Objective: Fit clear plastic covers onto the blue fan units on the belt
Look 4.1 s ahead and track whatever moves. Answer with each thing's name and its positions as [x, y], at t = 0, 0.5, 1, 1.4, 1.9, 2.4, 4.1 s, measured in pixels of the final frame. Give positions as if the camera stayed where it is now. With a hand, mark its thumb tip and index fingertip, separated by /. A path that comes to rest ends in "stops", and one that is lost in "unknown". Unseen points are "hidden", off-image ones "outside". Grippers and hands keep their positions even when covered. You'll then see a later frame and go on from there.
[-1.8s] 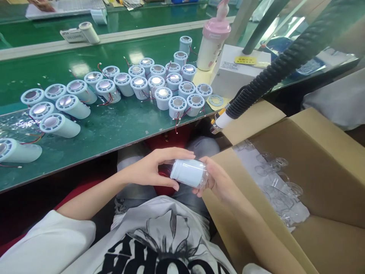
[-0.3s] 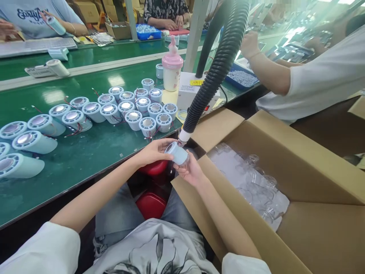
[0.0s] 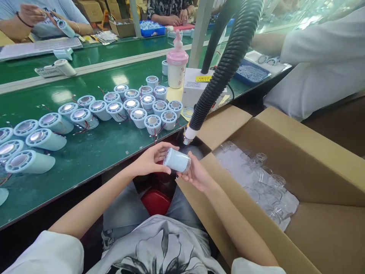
light blue fan unit: [177, 161] [172, 190] [169, 191] [172, 194] [171, 195] [171, 199] hidden
clear plastic cover: [179, 161] [176, 189] [172, 191] [174, 195] [173, 195] [173, 199] hidden
left hand: [171, 175]/[175, 149] [159, 210]/[173, 180] [156, 212]/[167, 171] [157, 216]/[168, 173] [157, 219]/[167, 173] [154, 236]/[160, 181] unknown
right hand: [188, 151]/[175, 162] [180, 170]/[171, 200] [175, 209]/[167, 190] [175, 208]/[168, 185] [177, 208]/[174, 192] [170, 225]/[169, 191] [229, 50]/[237, 47]

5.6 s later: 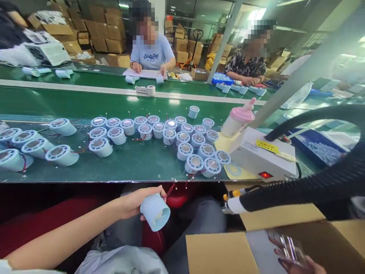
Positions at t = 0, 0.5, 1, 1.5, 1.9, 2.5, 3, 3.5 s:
light blue fan unit: [155, 212] [172, 223] [179, 222] [179, 233] [180, 237] [187, 230] [218, 213] [209, 219]
clear plastic cover: hidden [194, 223] [185, 225] [183, 236] [184, 240] [190, 233] [220, 216] [212, 222]
left hand: [166, 189]/[165, 203] [180, 230]/[183, 220] [175, 243]/[189, 209] [170, 259]/[192, 214] [167, 264]/[192, 217] [174, 251]/[195, 208] [216, 219]/[224, 197] [198, 233]/[212, 204]

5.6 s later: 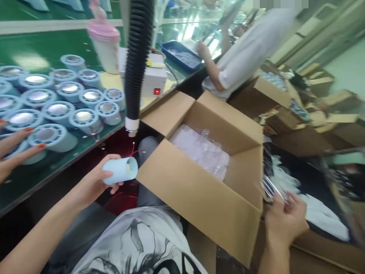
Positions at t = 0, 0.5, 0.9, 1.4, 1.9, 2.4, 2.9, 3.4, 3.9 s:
light blue fan unit: [120, 170] [128, 168] [120, 180] [113, 200] [117, 185] [122, 183] [123, 186] [125, 188] [127, 190]
clear plastic cover: hidden hidden [201, 150] [136, 173] [123, 183] [128, 181] [129, 183] [130, 186] [132, 187]
left hand: [119, 169]/[122, 160] [127, 156]/[132, 157] [119, 157]/[126, 167] [118, 177]/[125, 184] [126, 199]/[123, 170] [120, 195]/[123, 165] [121, 211]/[123, 168] [119, 214]/[123, 171] [118, 216]/[122, 173]
right hand: [273, 192]/[281, 188] [207, 152]/[207, 154] [205, 145]/[206, 153] [137, 182]/[123, 171] [128, 175]/[134, 182] [135, 192]/[124, 176] [135, 195]/[130, 173] [132, 181]/[133, 173] [131, 165]/[131, 188]

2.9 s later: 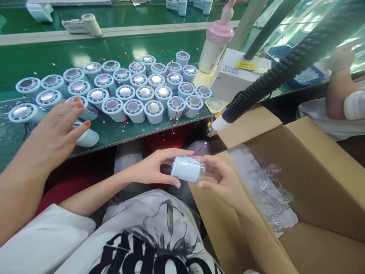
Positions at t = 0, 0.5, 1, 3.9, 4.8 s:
light blue fan unit: [186, 169] [187, 171] [187, 174] [126, 39] [126, 39]
clear plastic cover: [192, 170] [192, 172] [192, 174] [127, 41] [127, 41]
light blue fan unit: [154, 112] [154, 112] [154, 112] [151, 119] [174, 163]
clear plastic cover: hidden hidden hidden [257, 175] [183, 166]
left hand: [180, 188]/[194, 153] [178, 190]/[195, 157] [177, 191]/[195, 158] [159, 124]/[147, 106] [179, 179]/[183, 153]
right hand: [196, 183]/[197, 161] [201, 171]/[197, 162] [201, 155]/[189, 174] [257, 170]/[242, 166] [188, 164]/[188, 172]

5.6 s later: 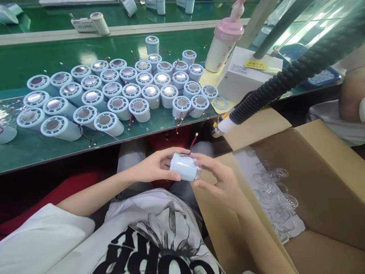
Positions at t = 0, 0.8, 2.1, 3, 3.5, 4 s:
light blue fan unit: [184, 167] [204, 143] [202, 147] [226, 169] [231, 182] [231, 181]
clear plastic cover: [189, 168] [206, 144] [211, 151] hidden hidden hidden
left hand: [181, 178]/[189, 152] [210, 141]/[208, 134] [205, 137]/[195, 142] [222, 157]/[220, 173] [234, 181]/[220, 177] [231, 184]/[217, 177]
right hand: [193, 181]/[193, 161] [212, 153]/[212, 144] [219, 154]/[217, 145] unknown

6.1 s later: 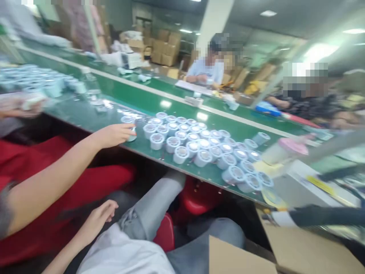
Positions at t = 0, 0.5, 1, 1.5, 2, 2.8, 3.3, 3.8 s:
light blue fan unit: [181, 155] [185, 151] [191, 185] [194, 227] [205, 217] [213, 226] [215, 231] [215, 233]
clear plastic cover: hidden hidden [262, 259] [219, 224] [220, 223] [223, 227] [227, 233] [228, 235]
left hand: [119, 203]/[117, 210] [195, 153]/[183, 147] [196, 172]/[199, 184] [226, 218]/[208, 234] [213, 234]/[220, 211] [213, 238]/[229, 212] [212, 242]/[232, 216] [212, 241]/[234, 218]

